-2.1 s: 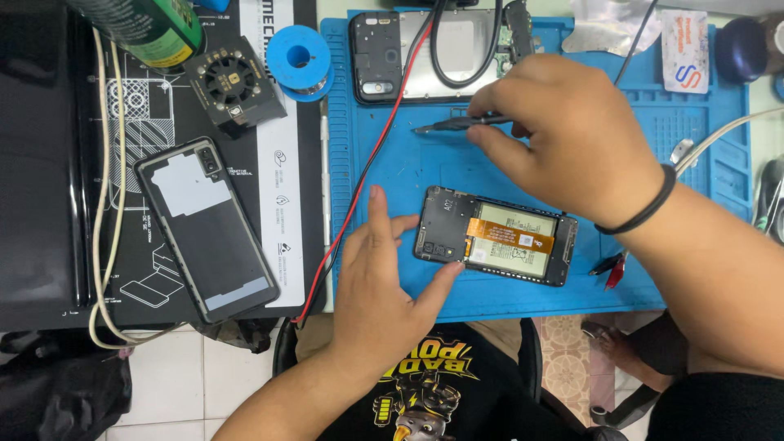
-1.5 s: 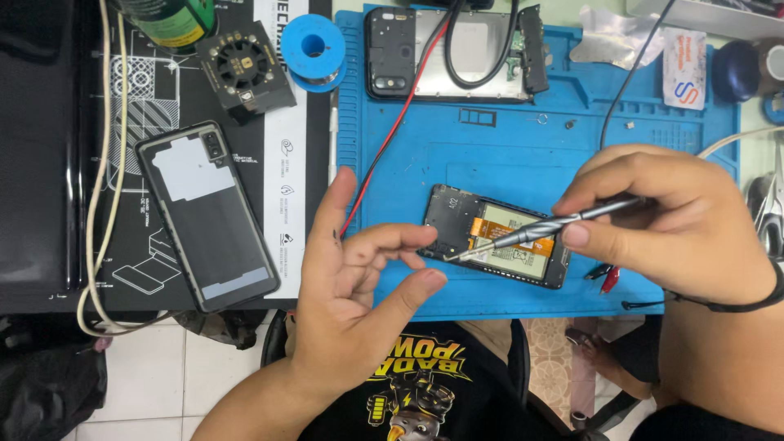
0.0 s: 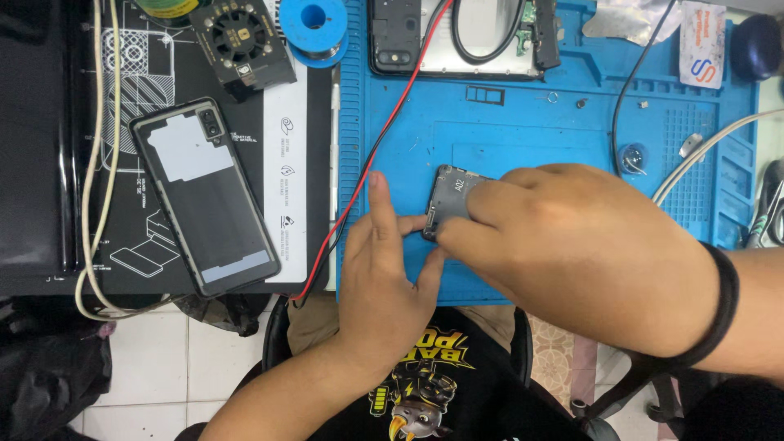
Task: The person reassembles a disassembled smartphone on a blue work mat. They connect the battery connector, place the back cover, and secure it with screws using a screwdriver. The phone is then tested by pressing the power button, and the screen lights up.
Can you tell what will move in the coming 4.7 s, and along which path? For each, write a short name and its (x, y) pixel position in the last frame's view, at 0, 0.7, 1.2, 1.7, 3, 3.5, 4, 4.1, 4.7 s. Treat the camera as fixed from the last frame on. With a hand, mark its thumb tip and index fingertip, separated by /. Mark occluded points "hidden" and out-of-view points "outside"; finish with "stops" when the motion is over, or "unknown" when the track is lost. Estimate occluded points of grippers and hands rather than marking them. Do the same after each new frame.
black Samsung smartphone body: (461, 202) (444, 195) (449, 199) (456, 203) (500, 220) (500, 220) (498, 224) (498, 223) (496, 230)
silver precision screwdriver: hidden hidden hidden hidden (555, 240) (565, 232) (486, 159) (482, 158) (460, 161)
left hand: (440, 252)/(373, 176) (437, 249)/(379, 174) (438, 249)/(377, 175) (444, 252)/(383, 177) (447, 264)/(384, 162) (465, 284)/(389, 162) (464, 259)/(394, 146) (465, 260)/(396, 148) (463, 260)/(409, 155)
right hand: (483, 260)/(475, 240) (490, 249)/(431, 221) (497, 264)/(480, 233) (494, 255)/(501, 229) (567, 261)/(578, 233) (579, 245)/(580, 223) (504, 171)/(510, 153) (499, 172)/(504, 153) (470, 171)/(493, 146)

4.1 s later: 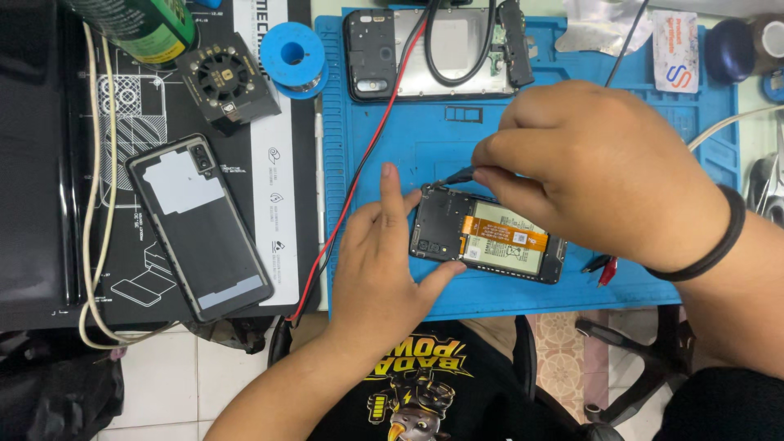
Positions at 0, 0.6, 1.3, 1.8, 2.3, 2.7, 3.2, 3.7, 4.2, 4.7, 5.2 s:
black Samsung smartphone body: (489, 234) (488, 240) (482, 249) (475, 249) (472, 251) (479, 236) (492, 228) (481, 222) (495, 231) (495, 231) (483, 230)
black phone back cover: (200, 228) (200, 228) (200, 228) (200, 228) (200, 228) (200, 228) (214, 221) (216, 217) (326, 232) (363, 255) (387, 255)
silver precision screwdriver: (463, 175) (442, 178) hidden hidden hidden (468, 174) (528, 176) (535, 184) stops
left hand: (460, 271)/(384, 167) (459, 271)/(397, 173) (459, 284)/(429, 211) (477, 300)/(435, 212) (476, 298)/(431, 211) (456, 309)/(417, 224) (240, 246)/(117, 198) (254, 237)/(192, 198) (341, 255)/(326, 207) (410, 305)/(411, 257) (435, 331)/(405, 242)
right hand: (484, 185)/(488, 167) (456, 185)/(477, 161) (455, 191)/(472, 160) (441, 191)/(454, 168) (448, 182)/(444, 162) (482, 176)/(498, 157) (545, 208)/(554, 181) (491, 253)/(495, 216) (392, 298)/(393, 270) (437, 305)/(432, 283) (506, 277)/(514, 203)

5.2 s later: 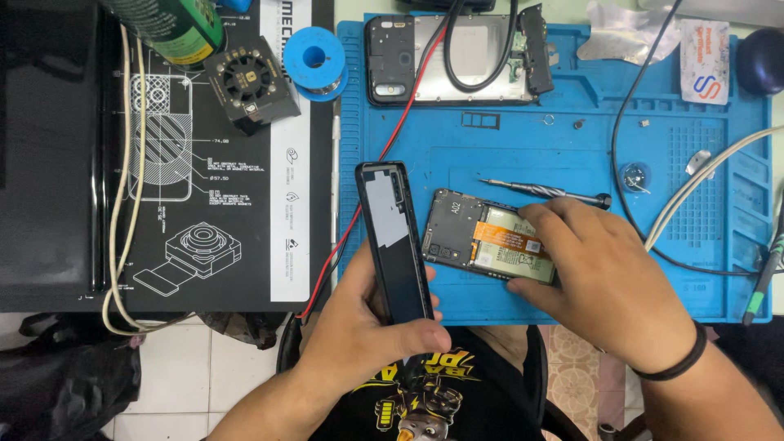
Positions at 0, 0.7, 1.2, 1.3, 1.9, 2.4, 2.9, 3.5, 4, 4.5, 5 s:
black Samsung smartphone body: (496, 238) (527, 234) (470, 215) (470, 212) (464, 219) (468, 215) (449, 214) (470, 219) (446, 218) (440, 228) (434, 214)
black phone back cover: (397, 257) (394, 250) (417, 219) (418, 218) (426, 217) (430, 216) (435, 216) (438, 219) (436, 218) hidden hidden
left hand: (442, 336)/(416, 246) (451, 325)/(418, 233) (488, 298)/(444, 189) (490, 298)/(438, 186) (494, 294)/(420, 169) (496, 302)/(425, 170) (487, 300)/(418, 171) (481, 281)/(427, 180) (479, 281)/(444, 197) (434, 251)/(441, 231) (428, 228)/(438, 198)
right hand: (517, 287)/(529, 212) (547, 260)/(547, 233) (499, 262)/(497, 234) (499, 262)/(497, 232) (488, 279)/(485, 239) (489, 287)/(490, 231) (448, 328)/(467, 241) (468, 306)/(481, 225) (440, 339)/(456, 237) (491, 211)/(494, 180) (498, 155)/(487, 132)

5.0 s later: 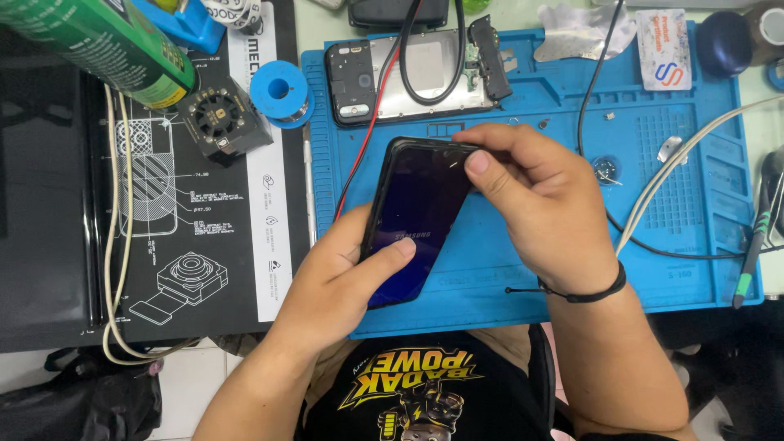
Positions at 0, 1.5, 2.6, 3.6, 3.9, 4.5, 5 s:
black Samsung smartphone body: (414, 223) (407, 242) (378, 256) (450, 247) (467, 254) (390, 244) (389, 267)
left hand: (410, 237)/(420, 206) (479, 176)/(455, 173) (351, 195)/(364, 186) (453, 256)/(462, 235) (457, 260)/(467, 244) (390, 203)/(365, 157) (386, 224)/(363, 187)
right hand: (471, 160)/(460, 138) (477, 191)/(478, 173) (398, 288)/(424, 263) (446, 279)/(473, 239) (453, 275)/(479, 245) (419, 269)/(433, 249) (401, 287)/(446, 293)

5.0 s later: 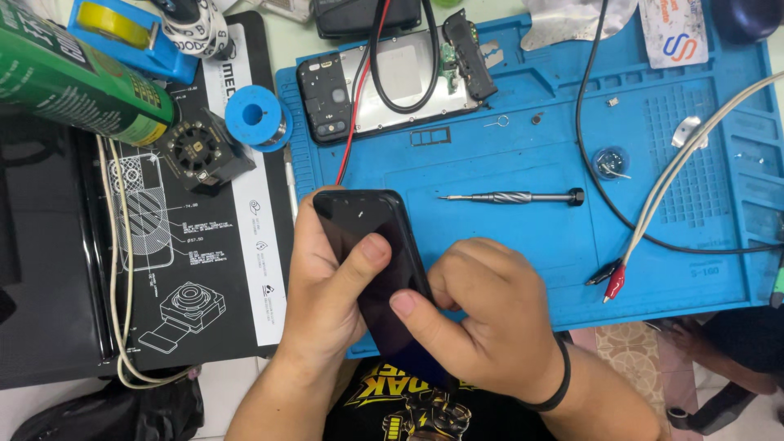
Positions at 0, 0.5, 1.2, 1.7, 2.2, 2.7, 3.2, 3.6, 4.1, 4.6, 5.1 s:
black Samsung smartphone body: (386, 282) (402, 286) (418, 304) (414, 301) (408, 295) (397, 286) (392, 297) (389, 289) (358, 270) (362, 264) (373, 263)
left hand: (380, 239)/(356, 200) (407, 248)/(364, 209) (428, 263)/(382, 223) (424, 257)/(379, 217) (415, 249)/(372, 212) (389, 240)/(355, 210) (388, 246)/(363, 215) (380, 242)/(357, 214) (321, 210)/(308, 184) (317, 201)/(312, 182) (350, 200)/(333, 182)
right hand: (400, 302)/(447, 306) (437, 302)/(460, 258) (450, 303)/(476, 248) (449, 301)/(471, 241) (449, 299)/(469, 258) (443, 317)/(460, 280) (426, 329)/(470, 337) (423, 353)/(487, 347) (429, 367)/(491, 349) (438, 346)/(487, 348) (442, 340)/(494, 350)

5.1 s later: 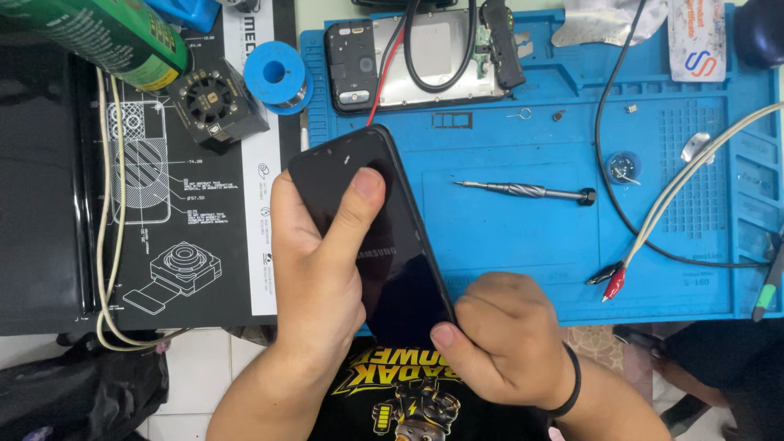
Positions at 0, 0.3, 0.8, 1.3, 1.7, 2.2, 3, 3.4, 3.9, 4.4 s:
black Samsung smartphone body: (376, 243) (391, 251) (409, 266) (414, 266) (418, 266) (418, 266) (415, 267) (407, 263) (445, 240) (458, 268)
left hand: (363, 173)/(344, 155) (391, 193)/(355, 168) (417, 215)/(375, 185) (427, 218)/(384, 179) (430, 216)/(390, 178) (429, 218)/(391, 184) (428, 220)/(390, 185) (414, 210)/(376, 183) (377, 250)/(346, 205) (391, 288)/(370, 245)
right hand: (435, 326)/(486, 340) (454, 309)/(466, 251) (461, 303)/(474, 249) (464, 302)/(481, 242) (467, 303)/(485, 253) (468, 303)/(483, 255) (467, 305)/(482, 254) (460, 305)/(481, 240) (505, 272)/(531, 242) (528, 287)/(563, 255)

